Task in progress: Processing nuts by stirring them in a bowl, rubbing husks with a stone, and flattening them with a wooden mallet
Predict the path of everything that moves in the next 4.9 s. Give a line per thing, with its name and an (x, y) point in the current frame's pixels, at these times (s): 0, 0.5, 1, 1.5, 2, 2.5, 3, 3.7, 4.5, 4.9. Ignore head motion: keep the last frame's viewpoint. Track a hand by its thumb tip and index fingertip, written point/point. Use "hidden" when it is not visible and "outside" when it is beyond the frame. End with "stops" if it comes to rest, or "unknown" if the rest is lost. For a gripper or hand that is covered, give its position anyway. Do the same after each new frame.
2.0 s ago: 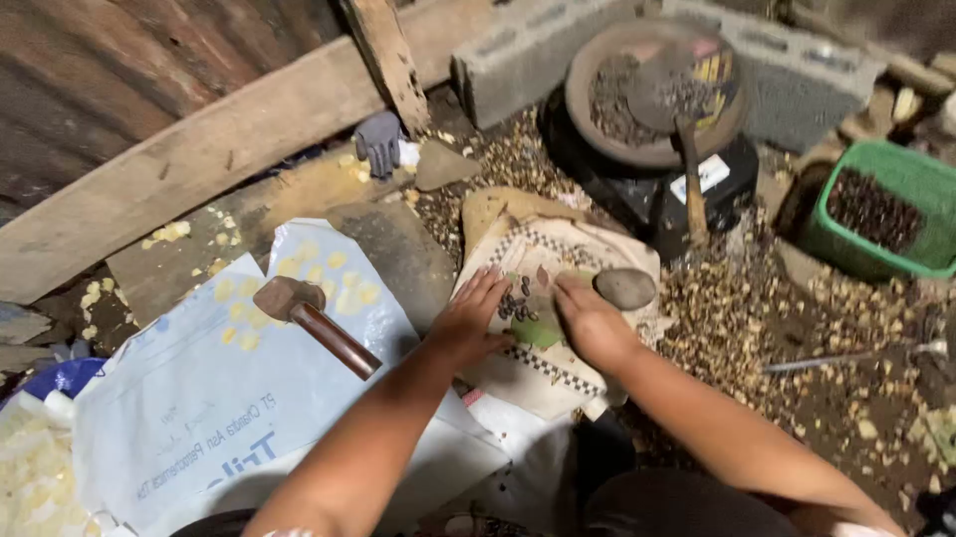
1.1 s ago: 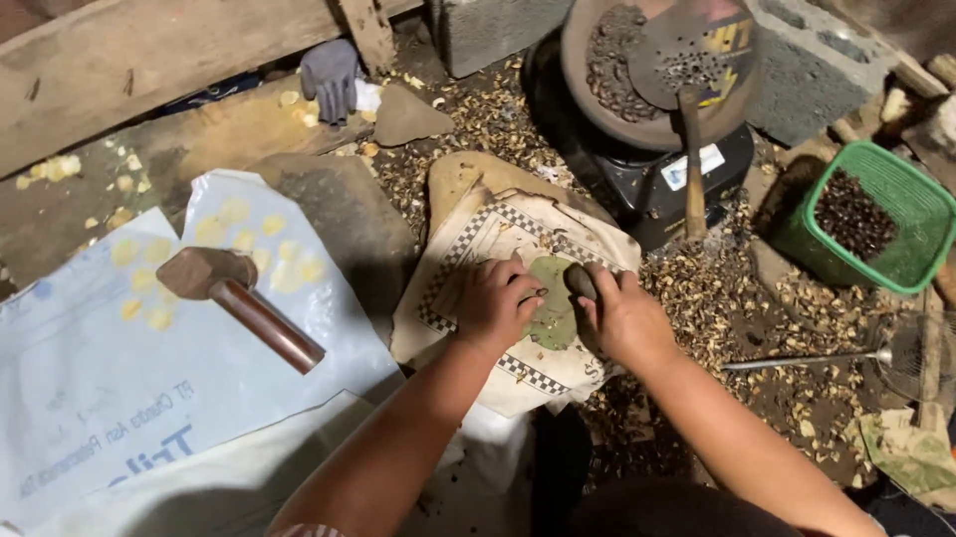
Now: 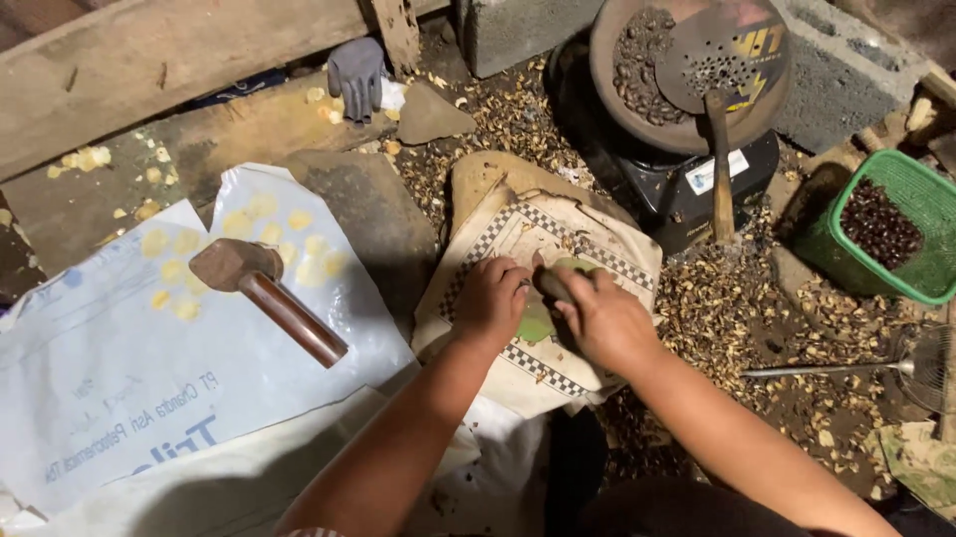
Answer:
left hand: (524, 289)/(529, 272) (527, 287)/(529, 275) (522, 288)/(527, 271) (520, 287)/(525, 265) (538, 292)/(532, 279) (514, 289)/(523, 273) (536, 294)/(533, 282) (519, 285)/(516, 272) (508, 287)/(506, 272) (526, 286)/(523, 274)
right hand: (560, 308)/(558, 269) (557, 310)/(551, 281) (558, 296)/(560, 254) (549, 308)/(547, 276) (565, 309)/(568, 272) (563, 290)/(571, 252) (568, 310)/(568, 271) (543, 307)/(541, 272) (554, 288)/(566, 264) (557, 310)/(561, 274)

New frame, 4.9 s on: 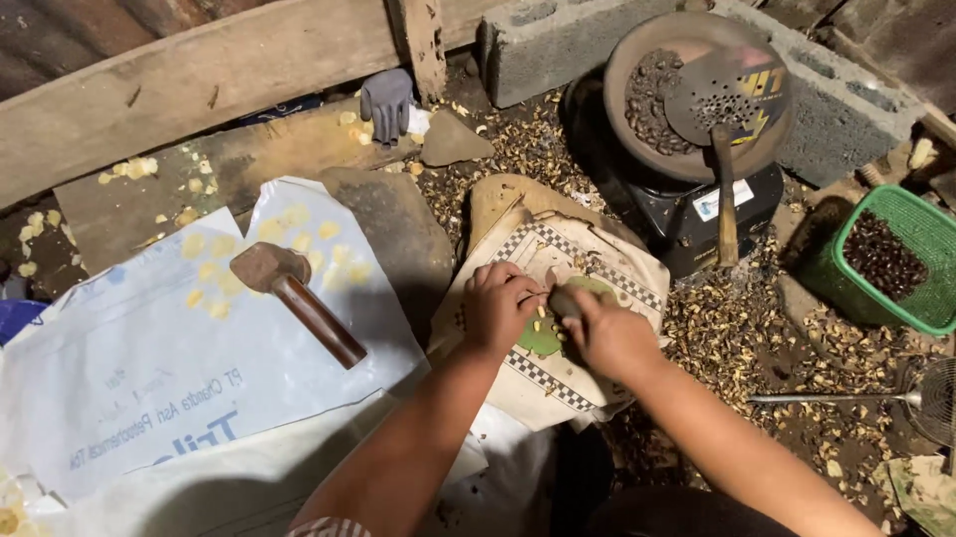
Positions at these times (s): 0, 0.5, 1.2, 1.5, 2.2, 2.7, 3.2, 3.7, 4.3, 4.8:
round grey stone: (566, 301) (562, 282) (541, 278) (545, 284) (552, 278) (553, 278) (549, 280) (610, 272) (621, 273) (621, 273)
left hand: (537, 302)/(535, 290) (518, 300)/(519, 285) (512, 299)/(516, 284) (513, 299)/(512, 287) (512, 293)/(516, 275) (534, 298)/(529, 284) (518, 303)/(525, 283) (497, 295)/(506, 274) (542, 311)/(549, 309) (546, 312)/(553, 301)
right hand: (567, 324)/(572, 291) (563, 301)/(571, 271) (541, 293)/(545, 259) (547, 302)/(553, 274) (552, 295)/(559, 266) (559, 299)/(564, 262) (553, 298)/(554, 266) (611, 306)/(618, 294) (561, 323)/(570, 317) (569, 338)/(566, 332)

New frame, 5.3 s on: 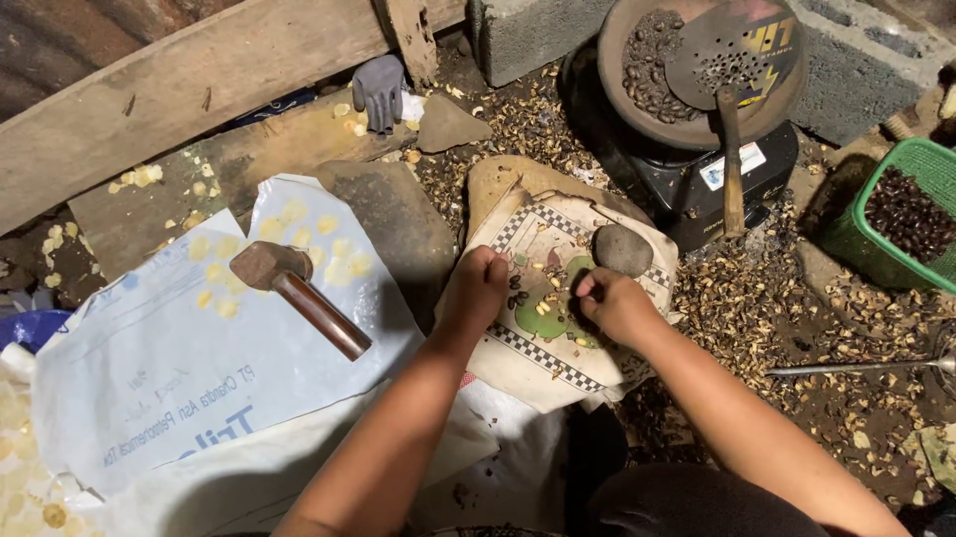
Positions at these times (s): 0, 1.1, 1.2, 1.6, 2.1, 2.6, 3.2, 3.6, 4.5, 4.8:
handful of yellow nut kernels: (544, 304) (543, 305) (533, 314) (498, 343) (523, 360) (630, 407) (673, 420) (584, 448) (222, 321) (219, 338)
left hand: (502, 258)/(500, 273) (524, 262)/(520, 279) (508, 267)/(525, 279) (501, 319)/(509, 321) (526, 330)/(537, 336) (592, 426)/(601, 405) (576, 434)/(573, 439) (595, 402)/(609, 421) (228, 331)/(229, 321) (230, 335)/(224, 335)
right hand: (584, 310)/(583, 303) (566, 318)/(558, 310) (547, 304)/(534, 295) (540, 328)/(531, 315) (585, 323)/(582, 373) (625, 380)/(617, 394) (672, 399)/(660, 411) (617, 477)/(582, 450) (278, 305)/(310, 283) (284, 300)/(324, 269)

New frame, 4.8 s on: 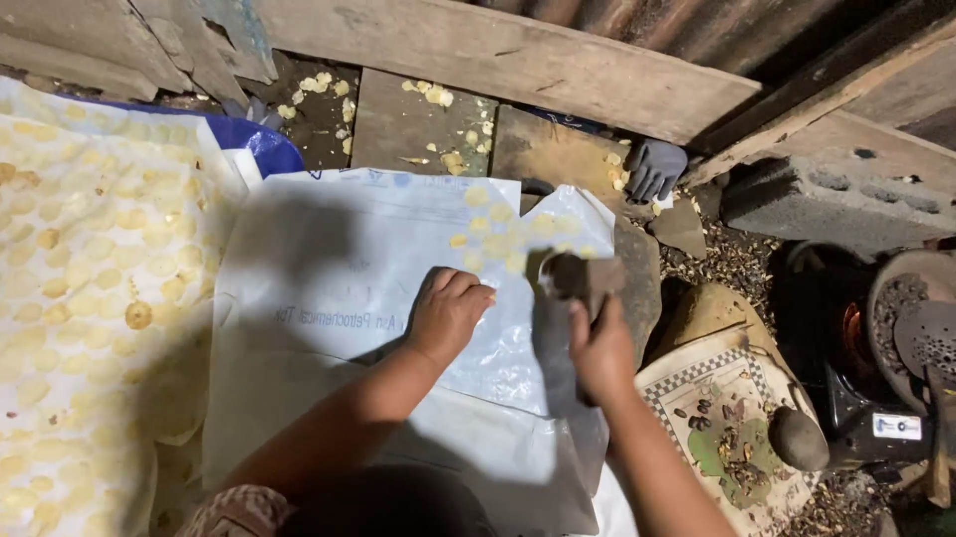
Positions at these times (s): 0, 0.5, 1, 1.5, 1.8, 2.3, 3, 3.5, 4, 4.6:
brown mallet: (589, 298) (598, 314) (553, 304) (538, 285) (583, 272) (530, 272) (492, 295) (496, 284) (475, 284) (467, 266)
handful of yellow nut kernels: (487, 294) (471, 289) (455, 284) (448, 282) (443, 281) (436, 279) (418, 280) (405, 280) (410, 276) hidden
left hand: (495, 298)/(492, 294) (502, 292)/(495, 290) (455, 291)/(457, 280) (475, 276)/(473, 275) (478, 276)/(476, 264) (442, 285)/(435, 275) (411, 273)/(414, 273) (408, 288)/(403, 272) (410, 276)/(409, 277) (393, 279)/(393, 272)
right hand: (573, 306)/(604, 299) (572, 309)/(581, 293) (535, 310)/(563, 317) (525, 293)/(546, 301) (561, 274)/(548, 301) (514, 283)/(546, 281) (483, 312)/(513, 310) (478, 294)/(510, 302) (461, 296)/(493, 293) (458, 283)/(489, 271)

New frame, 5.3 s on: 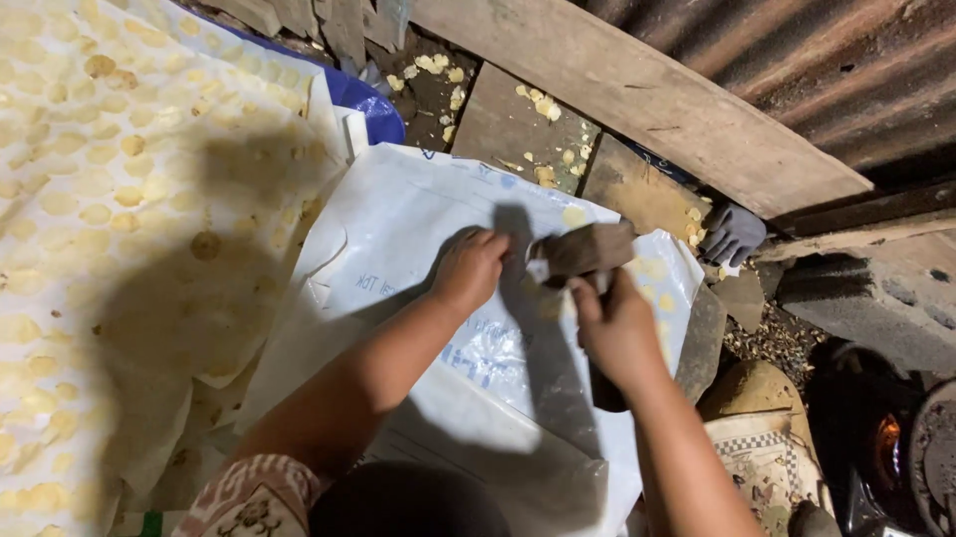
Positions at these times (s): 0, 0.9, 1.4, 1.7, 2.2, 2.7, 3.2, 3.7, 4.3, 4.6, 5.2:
brown mallet: (590, 280) (550, 272) (608, 273) (529, 280) (543, 314) (584, 410) (595, 373) (551, 305) (547, 295) (650, 276) (539, 293)
left hand: (500, 259)/(505, 249) (496, 287)/(498, 269) (488, 282)/(480, 279) (465, 281)/(466, 254) (465, 281)/(467, 250) (495, 300)/(505, 291) (519, 287)/(508, 286) (488, 291)/(483, 286) (481, 289)/(482, 284) (503, 293)/(485, 284) (456, 273)/(468, 264)
right hand: (572, 286)/(589, 296) (539, 281)/(566, 276) (588, 288)/(594, 278) (517, 296)/(546, 287) (531, 329)/(559, 326) (567, 421)/(598, 405) (584, 382)/(602, 372) (537, 318)/(567, 316) (532, 309)/(559, 308) (611, 277)/(601, 328) (523, 306)/(550, 303)

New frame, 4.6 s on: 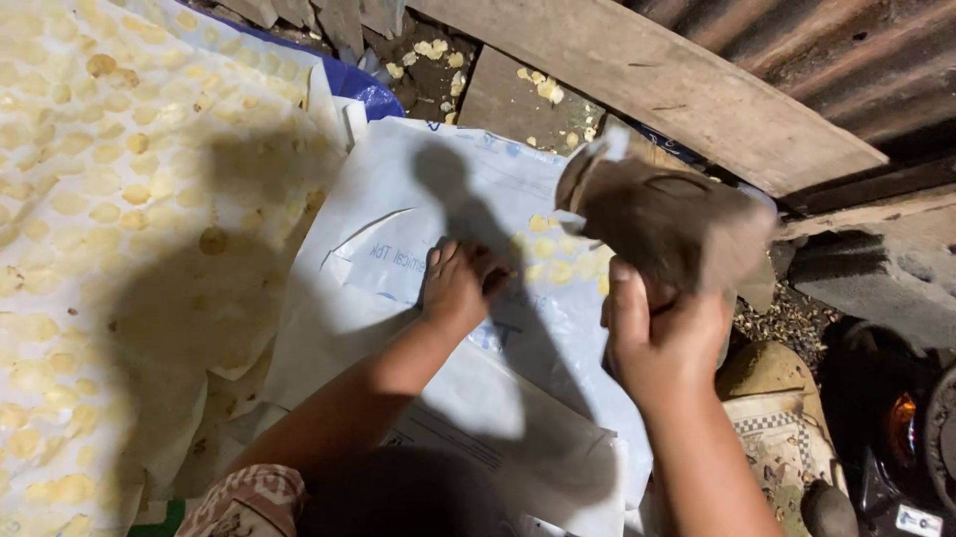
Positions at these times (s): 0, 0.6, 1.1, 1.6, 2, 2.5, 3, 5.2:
brown mallet: (662, 254) (548, 277) (511, 256) (614, 393) (674, 345) (667, 380) stops
left hand: (511, 278)/(494, 270) (464, 260)/(476, 249) (453, 258)/(449, 220) (495, 286)/(467, 227) (472, 337)/(450, 271) (419, 295)/(415, 235) (615, 471)/(632, 445) (548, 452)/(553, 435)
right hand: (621, 256)/(612, 308) (532, 290)/(559, 286) (502, 273)/(530, 267) (596, 405)/(623, 398) (651, 357)/(674, 367) outside outside outside

